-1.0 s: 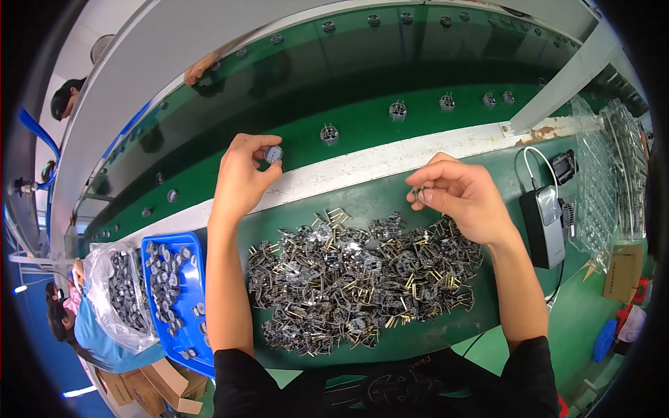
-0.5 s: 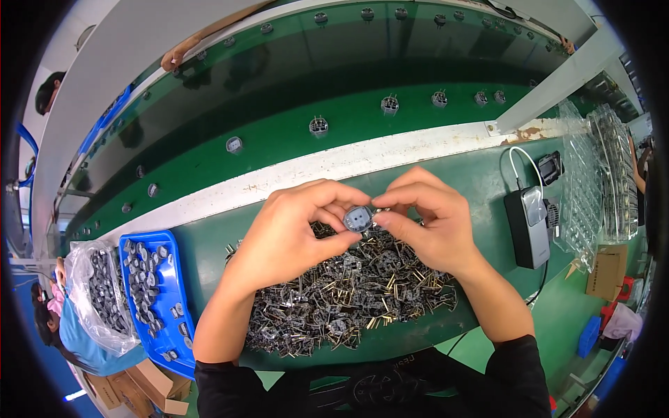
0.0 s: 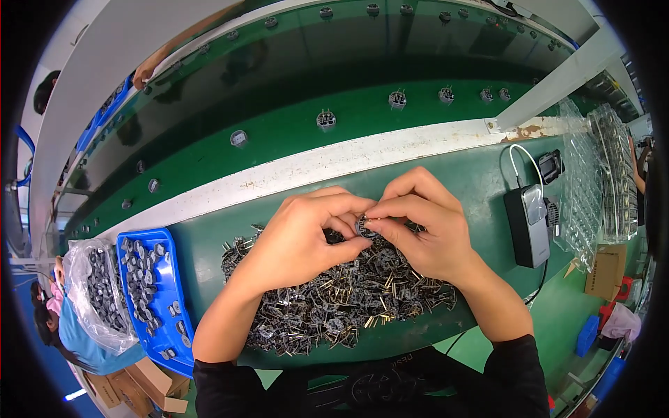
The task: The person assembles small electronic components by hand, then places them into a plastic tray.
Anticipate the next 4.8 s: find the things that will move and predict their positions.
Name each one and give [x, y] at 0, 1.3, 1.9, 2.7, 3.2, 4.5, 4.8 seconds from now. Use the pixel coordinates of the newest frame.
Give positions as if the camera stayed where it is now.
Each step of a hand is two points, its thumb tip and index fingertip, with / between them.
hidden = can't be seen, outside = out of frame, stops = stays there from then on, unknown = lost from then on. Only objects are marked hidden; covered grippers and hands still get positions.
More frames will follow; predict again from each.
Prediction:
round gray plastic housing: [363, 227] [330, 122] stops
black insert with metal pins: [366, 226] [328, 120] stops
round gray plastic housing: [238, 138] [238, 138] [341, 176] [372, 211] [349, 191] [298, 124] [298, 124]
black insert with metal pins: hidden [386, 180] [379, 192] [371, 212] [344, 189] [298, 120] [298, 120]
round gray plastic housing: [154, 185] [154, 185] [154, 185] [154, 185] [154, 185] [279, 168] [332, 213]
black insert with metal pins: hidden hidden hidden hidden hidden [358, 225] [371, 210]
left hand: [360, 247]/[372, 213] [252, 144]/[252, 123] [325, 197]/[327, 171] [361, 233]/[363, 201] [332, 193]/[335, 177] [289, 183]/[291, 150] [332, 227]/[340, 191]
right hand: [372, 223]/[370, 213] [390, 187]/[381, 179] [384, 205]/[370, 182] [375, 210]/[375, 203] [378, 211]/[363, 196] [367, 228]/[361, 216] [377, 212]/[365, 202]

